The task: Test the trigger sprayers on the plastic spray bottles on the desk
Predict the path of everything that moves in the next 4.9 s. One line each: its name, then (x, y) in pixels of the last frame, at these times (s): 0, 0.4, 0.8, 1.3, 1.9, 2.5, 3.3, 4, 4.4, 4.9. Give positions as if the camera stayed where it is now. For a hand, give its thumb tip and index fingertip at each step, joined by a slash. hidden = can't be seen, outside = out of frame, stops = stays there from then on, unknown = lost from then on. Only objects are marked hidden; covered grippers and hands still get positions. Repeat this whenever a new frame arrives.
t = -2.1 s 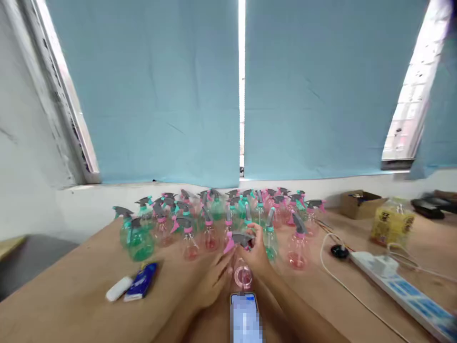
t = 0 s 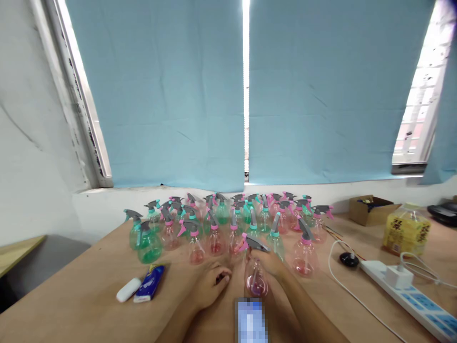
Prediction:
pink spray bottle with grey head: (256, 272) (256, 273) (256, 272) (244, 269) (217, 265) (187, 262) (173, 265) stops
left hand: (229, 278)/(232, 277) (229, 278)/(233, 277) (229, 279)/(232, 279) (233, 282)/(233, 260) (222, 274)/(215, 248) (194, 269)/(183, 253) (158, 248)/(132, 242) (188, 228)/(193, 218) (186, 229)/(191, 218) (188, 224)/(194, 222)
right hand: (252, 256)/(251, 254) (251, 255)/(248, 252) (252, 255)/(249, 250) (243, 250)/(240, 246) (234, 259)/(227, 245) (242, 250)/(233, 248) (248, 244)/(240, 245) stops

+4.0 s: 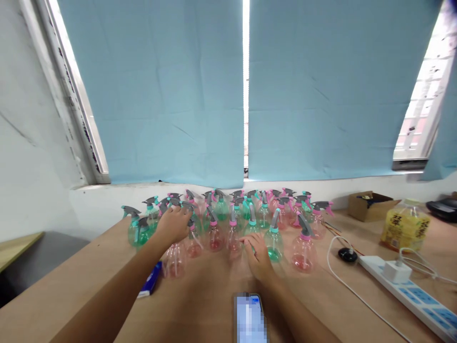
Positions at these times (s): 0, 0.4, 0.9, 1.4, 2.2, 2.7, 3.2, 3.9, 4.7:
pink spray bottle with grey head: (174, 260) (174, 260) (174, 260) (174, 260) (174, 260) (172, 334) (186, 308) (173, 243) (172, 246)
pink spray bottle with grey head: (193, 240) (193, 240) (192, 239) (191, 244) (232, 267) (244, 265) stops
left hand: (186, 225)/(191, 214) (184, 225)/(189, 214) (186, 221)/(192, 218) (183, 229)/(186, 221) (229, 247)/(235, 239) outside/(187, 282) (175, 333)/(196, 291) (184, 252)/(189, 252) (224, 258)/(225, 259)
right hand: (247, 241)/(238, 243) (247, 242)/(238, 243) (246, 242)/(238, 243) (246, 243)/(238, 245) (230, 264)/(229, 240) (237, 249)/(236, 245) (239, 246)/(236, 239) (237, 247)/(235, 243) (237, 251)/(231, 247)

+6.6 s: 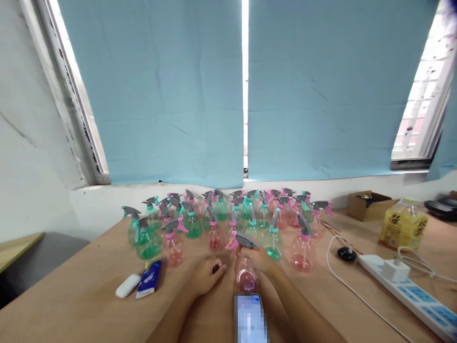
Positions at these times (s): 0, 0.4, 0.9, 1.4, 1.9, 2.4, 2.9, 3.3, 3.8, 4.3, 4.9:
pink spray bottle with grey head: (246, 269) (247, 269) (243, 267) (217, 263) (199, 254) (199, 251) (197, 248) stops
pink spray bottle with grey head: (214, 233) (214, 233) (214, 233) (214, 233) (214, 233) (213, 231) (241, 254) (243, 258) (246, 263) (246, 268) (246, 268)
left hand: (225, 266)/(217, 276) (225, 266)/(218, 276) (223, 261)/(226, 260) (226, 277)/(217, 246) (201, 264)/(196, 243) (207, 264)/(191, 243) (203, 258)/(188, 248) (216, 279)/(218, 273) (221, 285)/(220, 289) stops
right hand: (241, 253)/(237, 251) (240, 253)/(236, 249) (239, 248)/(236, 242) (223, 261)/(217, 252) (213, 231)/(209, 220) (218, 224)/(211, 214) (239, 234)/(242, 227) (238, 239)/(237, 227) (240, 246)/(232, 239) (242, 253)/(235, 250) (243, 251)/(234, 248)

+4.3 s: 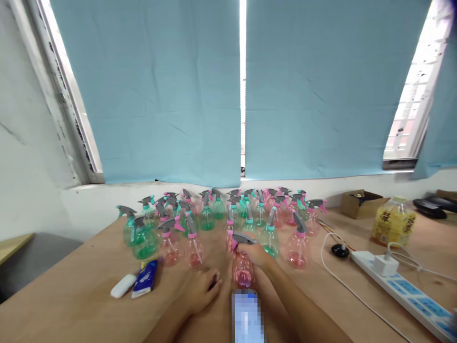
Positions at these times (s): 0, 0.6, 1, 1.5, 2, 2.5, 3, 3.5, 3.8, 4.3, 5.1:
pink spray bottle with grey head: (243, 266) (242, 266) (243, 266) (242, 264) (241, 265) (223, 259) (214, 252) (212, 245) (212, 243) (212, 237) (212, 237)
pink spray bottle with grey head: (230, 230) (230, 230) (230, 230) (230, 230) (230, 230) (230, 230) (230, 230) (230, 230) (228, 230) (228, 233) (238, 254)
left hand: (220, 281)/(215, 286) (220, 281)/(216, 286) (220, 281)/(215, 287) (220, 281)/(215, 286) (220, 282)/(215, 287) (221, 281)/(219, 281) (217, 270)/(207, 253) (211, 262)/(204, 243) (213, 265)/(212, 252) (221, 280)/(227, 266) (224, 284)/(228, 266)
right hand: (239, 251)/(232, 249) (240, 250)/(231, 246) (239, 250)/(230, 247) (239, 250)/(231, 246) (237, 250)/(233, 246) (225, 252)/(221, 235) (222, 261)/(220, 237) (235, 240)/(226, 227) (229, 232)/(223, 221) (232, 225)/(225, 220) (237, 240)/(244, 226)

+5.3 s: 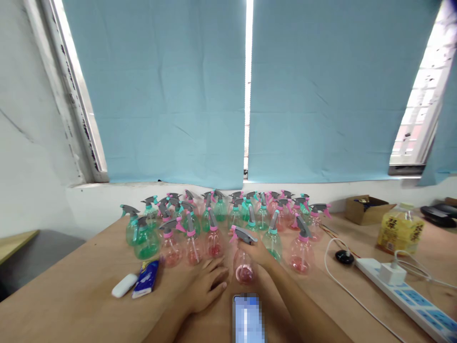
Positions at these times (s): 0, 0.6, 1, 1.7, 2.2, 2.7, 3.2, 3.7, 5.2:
pink spray bottle with grey head: (244, 261) (244, 265) (243, 266) (243, 266) (242, 266) (238, 259) (235, 247) (236, 240) (231, 234)
green spray bottle with grey head: (252, 228) (252, 228) (252, 228) (252, 228) (252, 228) (252, 228) (252, 228) (252, 228) (251, 238)
right hand: (238, 243)/(233, 237) (239, 249)/(231, 245) (238, 249)/(234, 249) (238, 250)/(231, 247) (237, 250)/(229, 247) (238, 245)/(236, 230) (233, 246)/(237, 234) (235, 243)/(239, 229) (245, 240)/(245, 226)

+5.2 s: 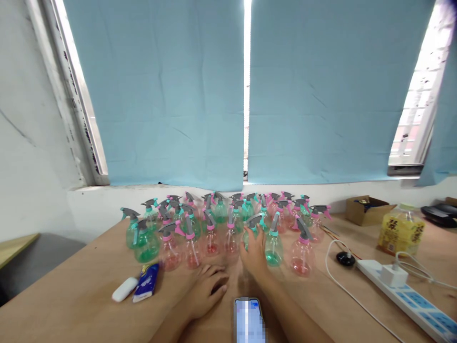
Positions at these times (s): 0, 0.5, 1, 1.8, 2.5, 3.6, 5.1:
green spray bottle with grey head: (251, 239) (248, 247) (246, 262) (246, 270) (246, 271) (246, 256) (250, 243)
right hand: (245, 242)/(245, 228) (244, 240)/(248, 236) (241, 242)/(235, 235) (243, 254)/(233, 251) (242, 254)/(232, 251) (243, 238)/(246, 225) (268, 229)/(279, 214)

